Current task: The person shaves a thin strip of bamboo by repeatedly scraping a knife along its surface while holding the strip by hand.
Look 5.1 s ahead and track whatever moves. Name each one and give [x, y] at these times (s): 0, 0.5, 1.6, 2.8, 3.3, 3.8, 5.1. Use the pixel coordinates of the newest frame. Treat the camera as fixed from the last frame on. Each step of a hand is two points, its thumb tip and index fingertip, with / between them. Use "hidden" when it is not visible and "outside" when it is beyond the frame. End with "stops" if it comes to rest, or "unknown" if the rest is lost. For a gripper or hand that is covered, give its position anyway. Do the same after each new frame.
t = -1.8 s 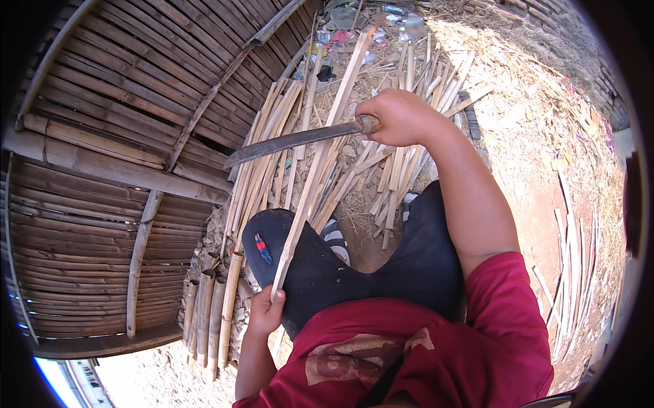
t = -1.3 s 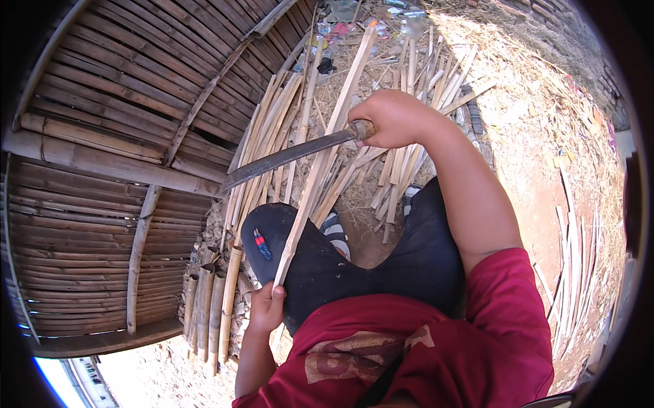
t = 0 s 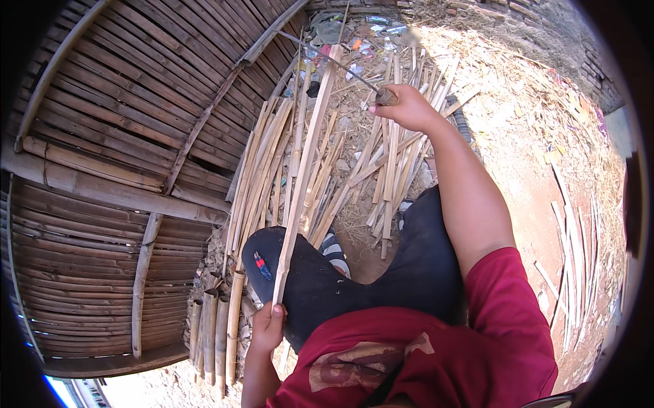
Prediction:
long knife with wooden handle: [342, 67] [323, 58] [277, 186] [278, 161] [282, 189] [285, 201] [256, 106]
long pale bamboo strip: [305, 169] [295, 161] [275, 175] [295, 178] [298, 179] [306, 173] [300, 172]
left hand: [278, 305]/[286, 313] [287, 285]/[289, 283] [297, 276]/[286, 274] [307, 275]/[294, 276] [308, 278]/[294, 279] [311, 277]/[298, 278] [308, 271]/[290, 258]
right hand: [372, 112]/[383, 91] [356, 117]/[366, 110] [333, 181]/[332, 170] [334, 171]/[340, 160] [338, 179]/[337, 164] [341, 179]/[336, 164] [308, 170]/[312, 160]

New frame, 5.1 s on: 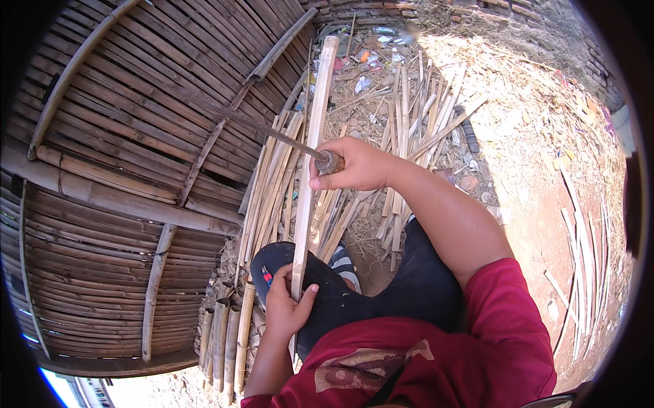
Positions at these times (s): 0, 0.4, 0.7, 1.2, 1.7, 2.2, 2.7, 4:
long knife with wooden handle: [261, 128] [287, 184] [298, 155] [292, 172] [299, 139] [296, 176] [298, 206] [330, 103]
long pale bamboo strip: [307, 189] [297, 202] [306, 203] [296, 209] [303, 209] [314, 206] [326, 204] [318, 194]
left hand: [315, 284]/[297, 271] [314, 279]/[302, 282] [317, 282]/[305, 285] [313, 283]/[303, 283] [315, 285]/[305, 283] stops
right hand: [312, 189]/[316, 178] [345, 186]/[345, 167] [355, 172]/[355, 158] [349, 188]/[347, 173] [348, 168]/[353, 156] [357, 187]/[352, 172] [359, 200]/[351, 183] [363, 140]/[366, 120]

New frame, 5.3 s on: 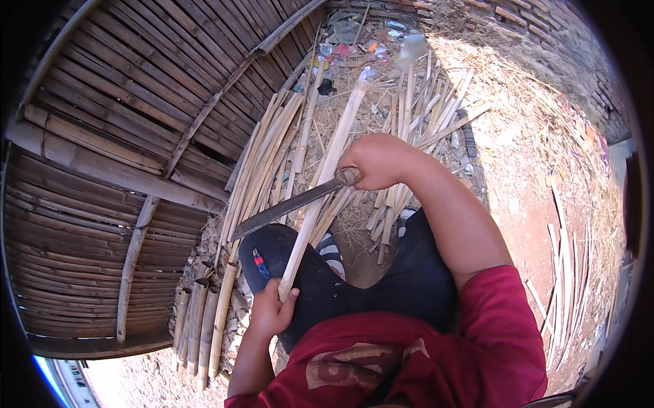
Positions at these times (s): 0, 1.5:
long knife with wooden handle: [296, 202] [332, 107]
long pale bamboo strip: [318, 201] [305, 192]
right hand: [357, 189]/[354, 173] [376, 144]/[377, 127]

